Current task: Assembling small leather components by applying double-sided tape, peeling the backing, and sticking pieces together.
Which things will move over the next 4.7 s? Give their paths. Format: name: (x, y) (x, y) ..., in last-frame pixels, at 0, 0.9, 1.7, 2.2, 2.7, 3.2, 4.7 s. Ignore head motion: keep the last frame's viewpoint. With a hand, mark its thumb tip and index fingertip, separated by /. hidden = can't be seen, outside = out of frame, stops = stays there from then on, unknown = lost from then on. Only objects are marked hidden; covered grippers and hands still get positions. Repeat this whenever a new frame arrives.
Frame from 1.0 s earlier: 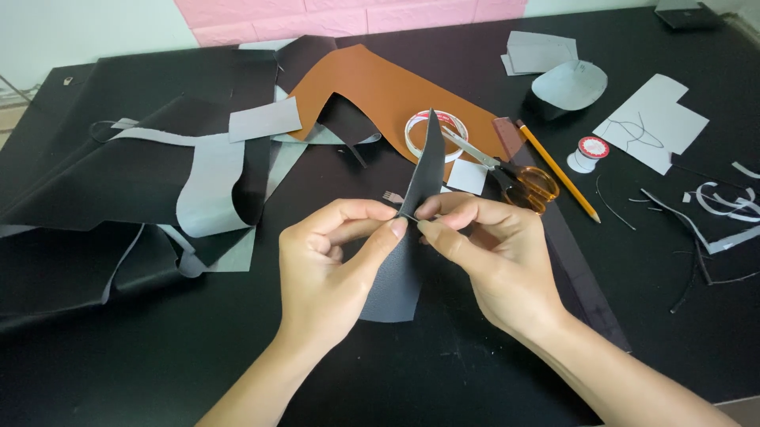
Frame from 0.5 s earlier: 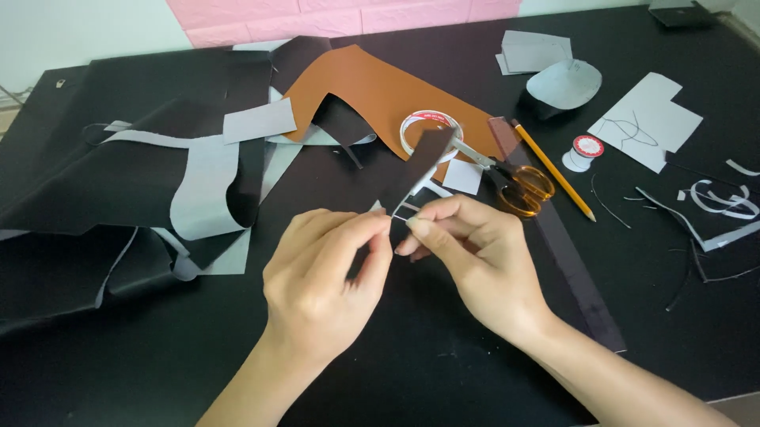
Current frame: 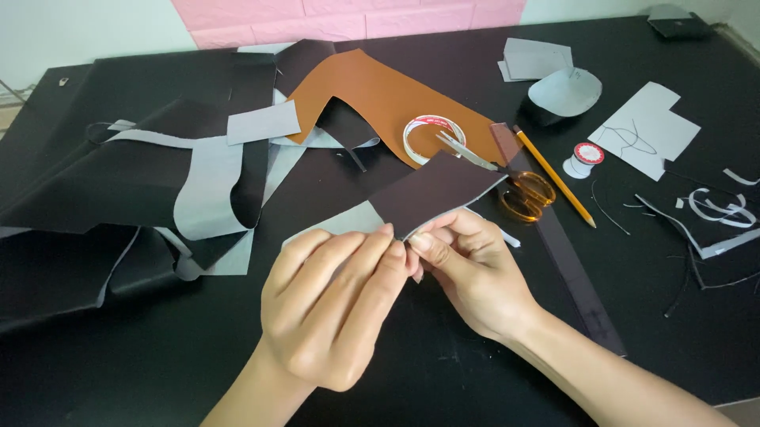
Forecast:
black and grey leather piece: (398, 213) (409, 242) (439, 283) (443, 276) (423, 283) (425, 273) (423, 281)
sewing needle with dark thread: (407, 241) (433, 227) hidden hidden hidden hidden (406, 214)
left hand: (409, 255)/(398, 253) (377, 227)/(380, 154) (404, 231)/(407, 226) (401, 230)/(413, 235) (400, 228)/(398, 239) (393, 220)/(393, 224) (410, 226)/(411, 218)
right hand: (419, 241)/(414, 244) (436, 226)/(426, 239) (440, 211)/(425, 219) (472, 221)/(461, 227) (476, 230)/(466, 237) (472, 195)/(459, 207) (408, 213)/(408, 213)

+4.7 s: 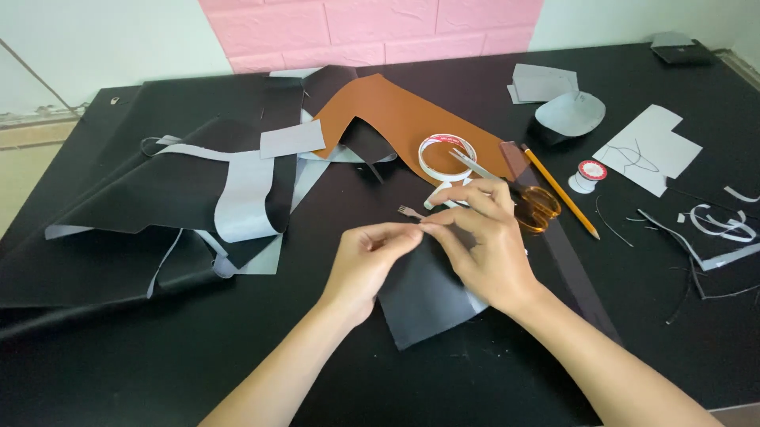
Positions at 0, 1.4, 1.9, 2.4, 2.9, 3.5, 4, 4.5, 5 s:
black and grey leather piece: (437, 285) (351, 211) (276, 172) (225, 148) (179, 149) (407, 207) (422, 258) (423, 257) (435, 243)
sewing needle with dark thread: (423, 223) (587, 134) (583, 143) (607, 142) (669, 143) (446, 210) (424, 233) (422, 222) (426, 221)
left hand: (425, 235)/(427, 228) (320, 192)/(327, 186) (244, 157)/(243, 149) (183, 155)/(183, 145) (143, 161)/(145, 155) (371, 197)/(378, 177) (425, 230)/(425, 214) (424, 228)/(422, 220) (418, 234)/(422, 231)
right hand: (424, 222)/(424, 222) (592, 133)/(590, 152) (589, 142)/(584, 155) (613, 143)/(609, 152) (672, 149)/(673, 156) (454, 213)/(464, 215) (420, 253)/(424, 240) (435, 235)/(432, 224) (437, 231)/(433, 224)

